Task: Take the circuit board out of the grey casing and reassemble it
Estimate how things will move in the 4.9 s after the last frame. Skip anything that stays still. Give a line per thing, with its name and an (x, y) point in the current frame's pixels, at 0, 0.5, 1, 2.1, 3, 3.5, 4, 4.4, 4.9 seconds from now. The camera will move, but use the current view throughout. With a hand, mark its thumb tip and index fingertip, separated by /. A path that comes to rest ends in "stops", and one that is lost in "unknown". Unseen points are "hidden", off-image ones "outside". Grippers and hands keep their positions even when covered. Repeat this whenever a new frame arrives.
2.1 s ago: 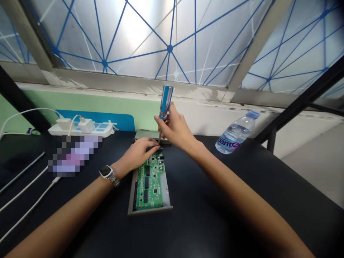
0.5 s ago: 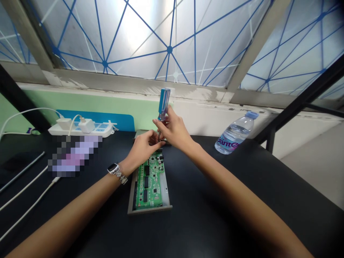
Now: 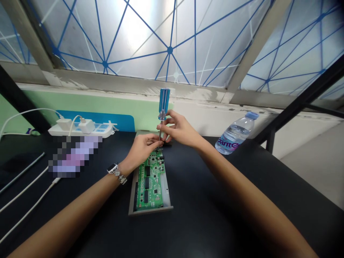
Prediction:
left hand: (163, 142)/(164, 142) (162, 142)/(164, 146) (165, 141)/(156, 142) (164, 141)/(158, 143) (164, 142)/(164, 138) (164, 142)/(162, 143) (162, 142)/(166, 144) (165, 143)/(157, 142) (163, 142)/(162, 142)
right hand: (157, 128)/(159, 119) (160, 131)/(157, 131) (157, 131)/(164, 131) (156, 132)/(163, 134) (158, 131)/(160, 131) (155, 130)/(165, 129) (158, 131)/(157, 131) (156, 129)/(164, 131) (156, 130)/(157, 129)

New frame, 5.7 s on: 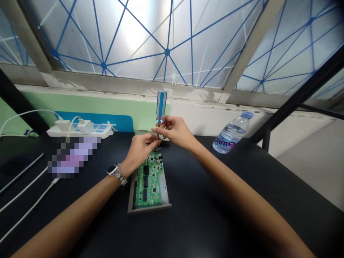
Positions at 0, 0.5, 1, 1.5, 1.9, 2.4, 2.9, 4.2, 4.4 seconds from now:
blue-handled screwdriver: (160, 118) (161, 118) (162, 119) (163, 119) (162, 118) (162, 118) (162, 117) (165, 118) (170, 120)
left hand: (162, 141)/(161, 142) (161, 141)/(165, 141) (161, 141)/(165, 142) (162, 141)/(167, 141) (162, 142)/(164, 140) (162, 142)/(164, 142) (161, 142)/(163, 144) (127, 159)/(125, 160) (144, 152)/(142, 153)
right hand: (153, 130)/(159, 128) (154, 129)/(161, 129) (159, 126)/(156, 123) (159, 126)/(162, 120) (152, 122)/(168, 122) (155, 120)/(170, 126) (154, 120)/(167, 128) (164, 110)/(165, 115) (159, 116)/(171, 114)

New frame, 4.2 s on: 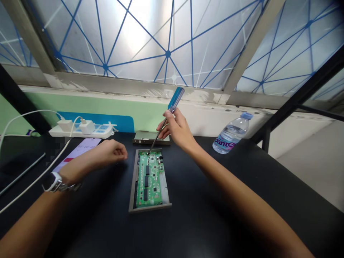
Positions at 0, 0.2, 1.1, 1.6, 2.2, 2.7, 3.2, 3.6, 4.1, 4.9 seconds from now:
blue-handled screwdriver: (166, 119) (170, 120) (174, 120) (171, 119) (170, 119) (162, 123) (158, 122) (157, 121) (156, 121) (159, 121)
grey casing base with green circuit board: (150, 181) (150, 181) (150, 181) (150, 181) (158, 184) (166, 186) stops
left hand: (128, 159)/(126, 160) (144, 152)/(143, 153) (148, 152)/(146, 151) (151, 155)/(148, 154) (148, 167)/(147, 155) (154, 167)/(153, 155) (155, 154)/(152, 149) (159, 148)/(155, 149) (157, 147)/(161, 149) (162, 144)/(154, 147)
right hand: (165, 111)/(166, 116) (160, 117)/(171, 115) (165, 113)/(175, 113) (162, 114)/(171, 114) (160, 117)/(166, 113) (153, 125)/(156, 118) (150, 127)/(152, 118) (149, 129)/(153, 126) (153, 136)/(149, 134) (153, 135)/(161, 136)

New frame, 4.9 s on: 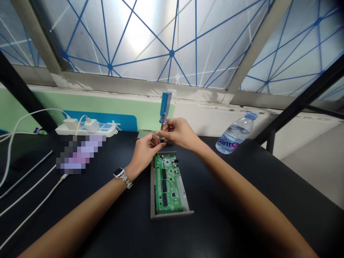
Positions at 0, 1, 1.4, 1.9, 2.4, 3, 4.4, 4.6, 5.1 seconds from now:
left hand: (166, 143)/(157, 146) (165, 144)/(157, 146) (162, 145)/(161, 146) (163, 145)/(165, 144) (161, 144)/(163, 146) (161, 145)/(165, 145) (160, 146)/(164, 145) (163, 147)/(163, 145) (162, 146)/(164, 148)
right hand: (157, 134)/(165, 136) (158, 137)/(162, 138) (155, 135)/(157, 134) (155, 134)/(158, 135) (156, 134)/(155, 134) (158, 133)/(159, 133) (158, 138)/(157, 138) (159, 138)/(162, 140) (155, 135)/(157, 135)

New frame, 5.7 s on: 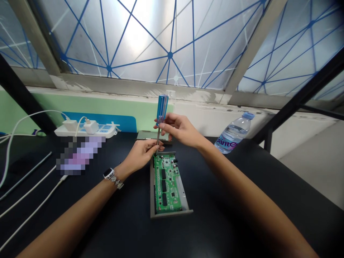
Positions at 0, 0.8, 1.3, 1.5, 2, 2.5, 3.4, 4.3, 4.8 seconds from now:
blue-handled screwdriver: (160, 123) (160, 118) (157, 121) (165, 115) (205, 175) (204, 188) stops
grey casing base with green circuit board: (168, 184) (168, 184) (168, 184) (168, 184) (158, 181) (154, 179) (155, 165) (150, 170) (178, 142)
grey casing cover: (153, 136) (153, 136) (153, 136) (153, 136) (153, 136) (154, 138) (179, 146) (164, 163) (165, 147)
left hand: (161, 146)/(164, 146) (155, 166)/(157, 143) (155, 165)/(156, 148) (156, 164)/(156, 147) (149, 164)/(145, 148) (145, 163)/(139, 168) (149, 147)/(145, 146) (154, 148)/(148, 142) (130, 154)/(125, 154)
right hand: (159, 127)/(155, 123) (156, 126)/(167, 127) (153, 124)/(166, 128) (160, 116)/(169, 118) (189, 158)/(198, 162) (166, 146)/(169, 142) (187, 139)/(185, 146) (175, 155)/(171, 159) (175, 164)/(177, 139)

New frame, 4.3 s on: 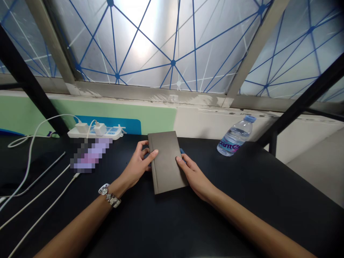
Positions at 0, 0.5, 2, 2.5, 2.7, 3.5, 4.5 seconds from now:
blue-handled screwdriver: (182, 152) (182, 152) (197, 175) (196, 154) (204, 148) (208, 148) (177, 124)
grey casing base with green circuit board: (155, 169) (181, 143) (159, 153) stops
grey casing cover: (168, 161) (169, 147) (166, 163) stops
left hand: (158, 149)/(153, 144) (136, 154)/(132, 154) (152, 155)/(152, 156) (160, 154)/(159, 155) (158, 152)/(158, 154) (159, 152)/(159, 154) (176, 154)/(175, 157)
right hand: (178, 156)/(174, 160) (178, 164)/(180, 141) (188, 162)/(194, 163) (193, 151)/(198, 155) (198, 148)/(199, 150) (200, 147)/(198, 148) (172, 131)/(177, 138)

